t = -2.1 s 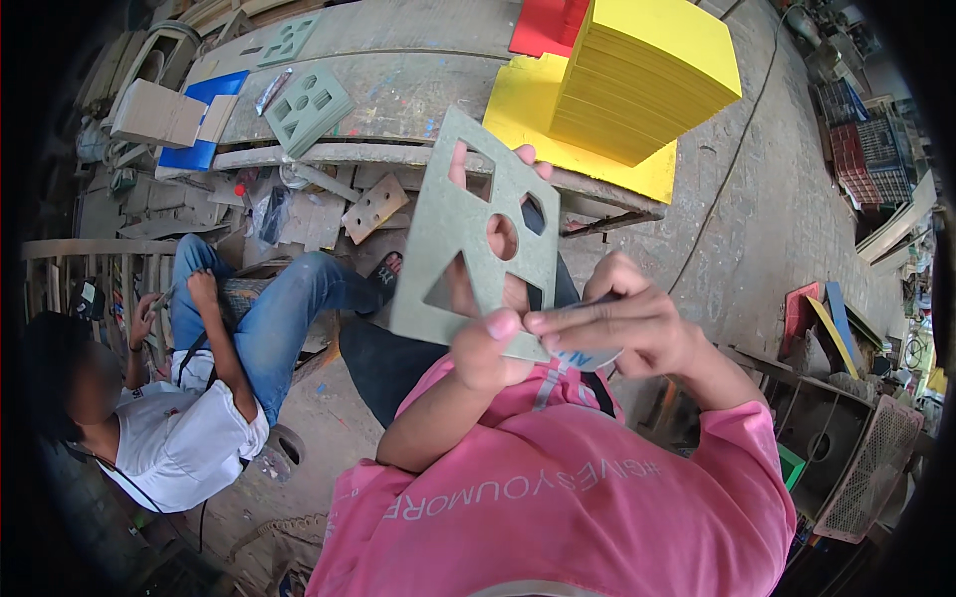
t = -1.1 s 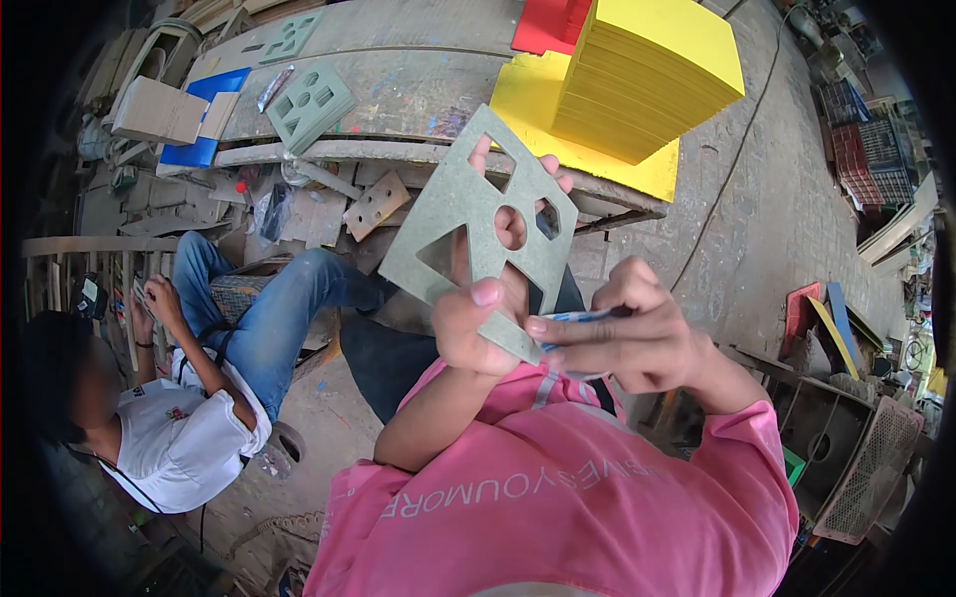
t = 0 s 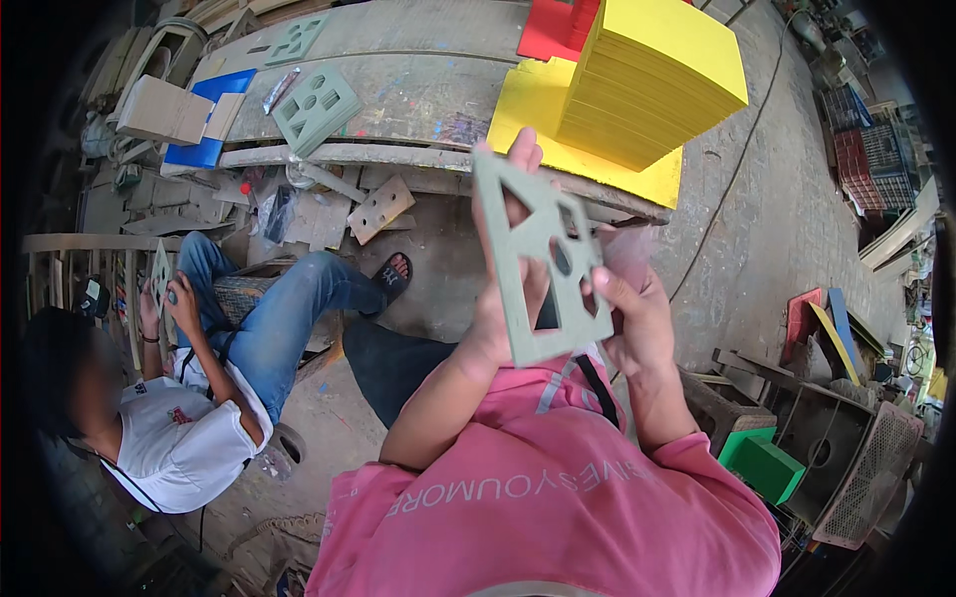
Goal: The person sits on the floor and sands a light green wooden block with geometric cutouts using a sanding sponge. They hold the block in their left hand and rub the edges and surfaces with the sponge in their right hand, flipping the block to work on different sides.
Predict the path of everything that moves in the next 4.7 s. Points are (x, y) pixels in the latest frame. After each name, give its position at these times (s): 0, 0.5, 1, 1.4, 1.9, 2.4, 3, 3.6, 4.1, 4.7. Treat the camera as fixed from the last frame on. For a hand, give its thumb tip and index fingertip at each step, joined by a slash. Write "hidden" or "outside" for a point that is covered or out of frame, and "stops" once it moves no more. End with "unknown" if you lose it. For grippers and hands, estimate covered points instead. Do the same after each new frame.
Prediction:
green wooden board with shape cutouts: (547, 257) (537, 269) (551, 265) (556, 269) (563, 274) (559, 276) (557, 283) (554, 280) (547, 281) (555, 310)
sandpaper piece with blue-and-white backing: (629, 254) (570, 289) (561, 308) (568, 306) (572, 308) (575, 304) (568, 340) (581, 316) (580, 325) (640, 289)
left hand: (468, 275)/(486, 141) (448, 269)/(566, 179) (511, 317)/(557, 168) (530, 304)/(568, 173) (534, 315)/(575, 177) (539, 330)/(566, 176) (527, 356)/(559, 170) (530, 405)/(537, 171) (499, 379)/(536, 171) (428, 262)/(593, 224)
right hand: (588, 277)/(597, 234) (586, 315)/(558, 294) (568, 328)/(546, 311) (589, 327)/(558, 309) (589, 329)/(561, 316) (595, 334)/(566, 325) (587, 356)/(556, 342) (594, 334)/(566, 323) (581, 354)/(561, 320) (626, 312)/(610, 283)

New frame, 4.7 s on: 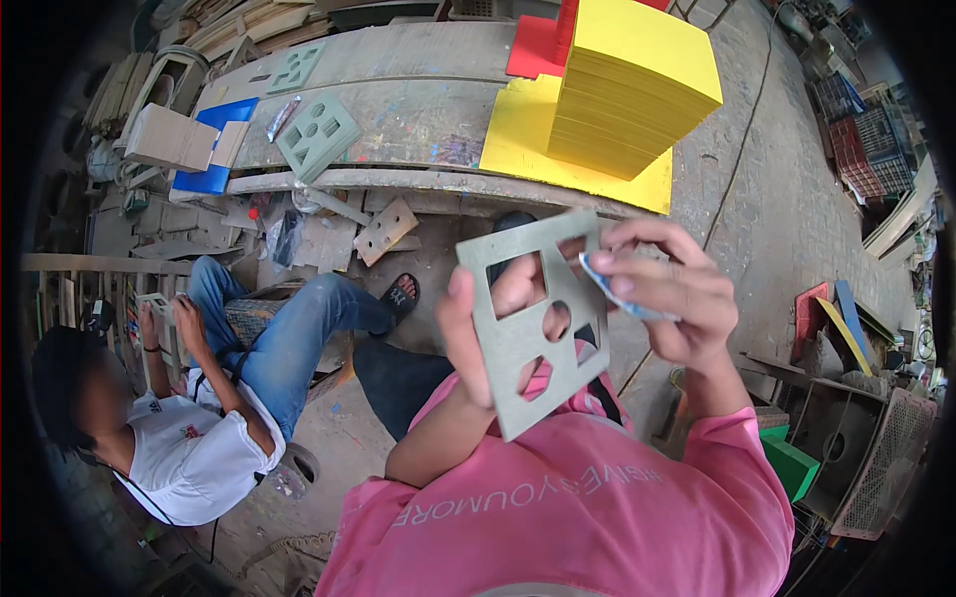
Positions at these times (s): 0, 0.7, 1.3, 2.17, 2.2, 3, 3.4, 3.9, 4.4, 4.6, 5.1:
green wooden board with shape cutouts: (544, 318) (541, 353) (548, 353) (552, 341) (553, 339) (547, 347) (550, 339) (497, 270) (492, 253) (497, 255) (498, 271)
sandpaper piece with blue-and-white backing: (624, 293) (591, 331) (600, 309) (596, 328) (597, 325) (591, 318) (658, 255) (617, 260) (636, 277) (627, 292) (640, 292)
left hand: (423, 278)/(577, 235) (474, 253)/(586, 300) (467, 244)/(608, 287) (503, 261)/(600, 263) (502, 260)/(600, 265) (483, 257)/(600, 262) (493, 225)/(626, 267) (545, 343)/(493, 177) (405, 278)/(538, 183) (412, 268)/(543, 185) (395, 347)/(520, 190)
right hand: (614, 316)/(594, 288) (609, 355)/(577, 330) (625, 327)/(585, 318) (624, 331)/(591, 306) (623, 330)/(590, 304) (613, 333)/(579, 311) (631, 281)/(635, 216) (585, 274)/(593, 245) (633, 294)/(635, 247) (596, 304)/(618, 251) (558, 363)/(633, 226)

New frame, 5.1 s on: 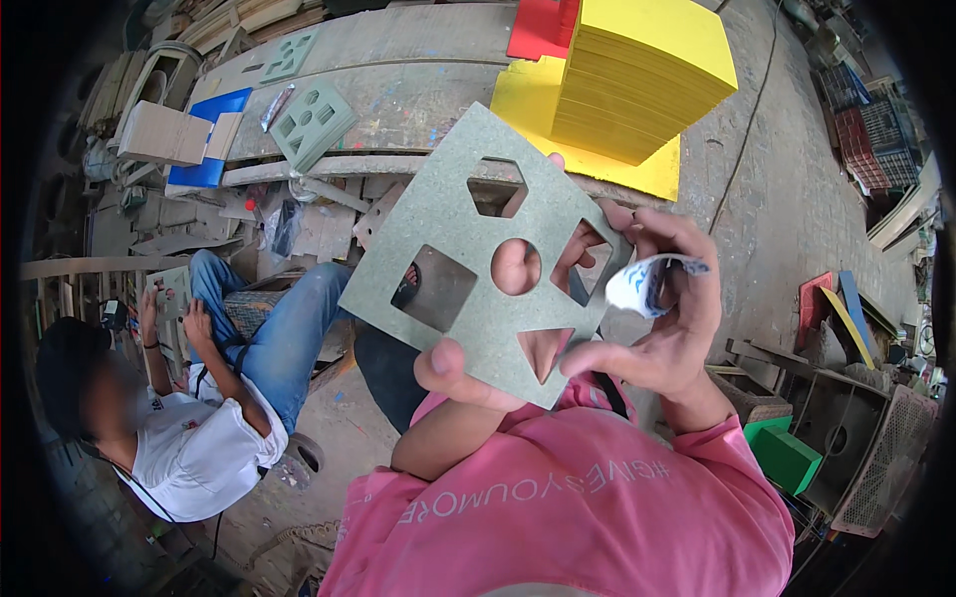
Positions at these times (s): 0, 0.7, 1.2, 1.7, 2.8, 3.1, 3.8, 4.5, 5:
green wooden board with shape cutouts: (496, 261) (510, 274) (539, 283) (590, 233) (579, 242) (585, 226) (548, 236) (557, 271) (502, 256)
sandpaper piece with blue-and-white backing: (648, 284) (656, 231) (640, 254) (696, 255) (695, 243) (692, 244) (651, 241) (682, 280) (611, 282)
left hand: (387, 343)/(519, 173) (444, 367)/(533, 218) (495, 420)/(566, 229) (527, 230)/(518, 225) (554, 316)/(541, 274) (489, 280)/(477, 247) (444, 277)/(513, 237) (534, 343)/(517, 204) (506, 303)/(472, 205)
right hand: (561, 357)/(641, 212) (555, 315)/(665, 160) (549, 308)/(660, 146) (626, 272)/(642, 235) (626, 255)/(639, 219) (629, 248)/(639, 215) (600, 247)/(601, 213) (606, 300)/(631, 244) (577, 309)/(581, 280)

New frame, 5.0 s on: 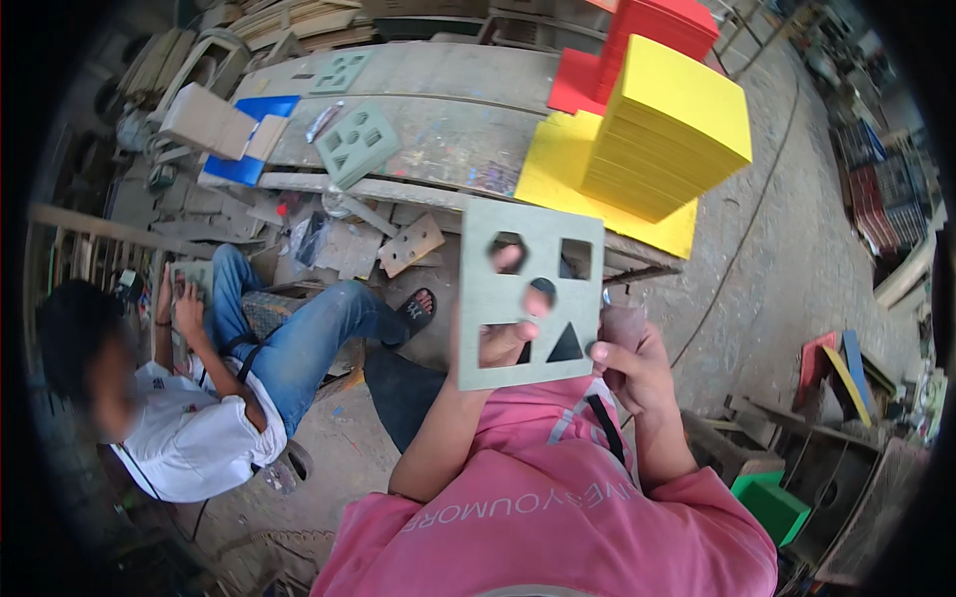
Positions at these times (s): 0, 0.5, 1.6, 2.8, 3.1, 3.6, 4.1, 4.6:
green wooden board with shape cutouts: (533, 294) (509, 303) (350, 85) (335, 75) stops
green wooden board with shape cutouts: (356, 142) (356, 142) (356, 142) (333, 132) (379, 304) (440, 369) (409, 365) (408, 385)
sandpaper piece with blue-and-white backing: (623, 327) (585, 310) (393, 62) (367, 116) (435, 280) (593, 342) (506, 367) (453, 314)
left hand: (531, 336)/(508, 245) (429, 263)/(493, 225) (397, 314)/(404, 307) (395, 310)/(406, 297) (322, 340)/(385, 253) (389, 364)/(394, 291) (496, 407)/(369, 300) (423, 448)/(427, 310)
right hand: (590, 349)/(596, 324) (563, 329)/(572, 319) (371, 72)/(379, 74) (384, 159)/(374, 104) (456, 320)/(429, 252) (554, 382)/(570, 290) (472, 394)/(478, 348) (473, 334)/(450, 318)

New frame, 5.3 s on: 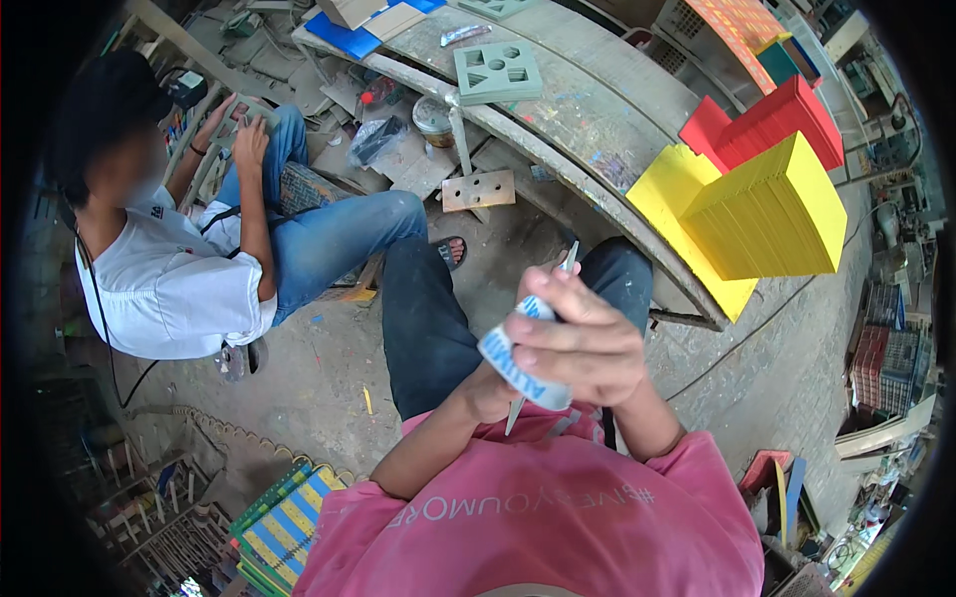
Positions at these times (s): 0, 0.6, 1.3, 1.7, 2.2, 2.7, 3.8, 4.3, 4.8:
green wooden board with shape cutouts: (541, 336) (569, 343) (578, 332) (572, 357) (556, 341) (568, 349) (579, 327) (594, 334) (581, 341)
sandpaper piece with blue-and-white backing: (526, 355) (568, 346) (622, 273) (610, 293) (723, 285) (731, 298) (625, 279) (600, 353) (615, 295)
left hand: (514, 355)/(557, 302) (571, 364)/(593, 300) (564, 372)/(600, 292) (571, 379)/(608, 306) (451, 313)/(635, 275) (458, 311)/(653, 286) (582, 340)/(602, 278) (587, 391)/(621, 278) (575, 387)/(610, 279)
right hand: (558, 343)/(522, 337) (594, 363)/(566, 347) (625, 308)/(601, 298) (638, 316)/(613, 302) (743, 291)/(737, 258) (712, 321)/(728, 285) (630, 294)/(603, 271) (630, 334)/(597, 321) (639, 297)/(616, 276)

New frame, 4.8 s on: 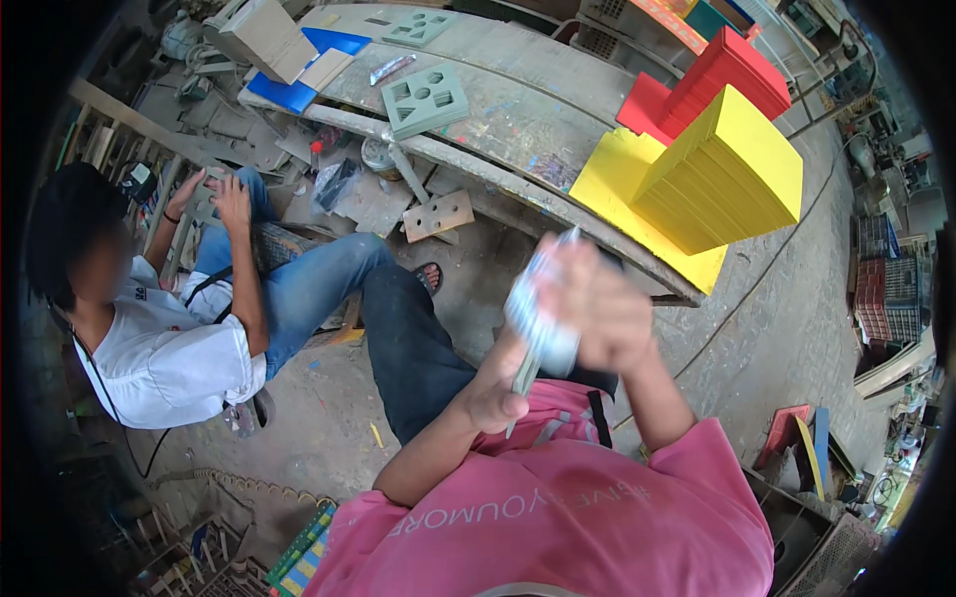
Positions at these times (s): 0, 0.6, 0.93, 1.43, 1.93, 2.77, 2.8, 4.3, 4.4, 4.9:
green wooden board with shape cutouts: (533, 352) (528, 343) (532, 321) (549, 341) (556, 350) (547, 336) (547, 337) (552, 355) (552, 337) (548, 344)
sandpaper piece with blue-and-white backing: (544, 306) (655, 225) (659, 321) (674, 289) (591, 276) (510, 344) (521, 345) (554, 314) (570, 269) (576, 273)
left hand: (506, 406)/(548, 287) (489, 401)/(554, 266) (499, 431)/(535, 241) (534, 351)/(534, 270) (547, 411)/(570, 318) (544, 390)/(556, 295) (544, 390)/(557, 298) (561, 392)/(584, 315) stops
right hand: (571, 303)/(540, 288) (642, 239)/(636, 198) (636, 382)/(632, 264) (625, 291)/(621, 277) (602, 295)/(591, 264) (549, 358)/(497, 352) (554, 338)/(507, 330) (578, 320)/(538, 308) (582, 288)/(547, 273) (580, 310)/(546, 303)

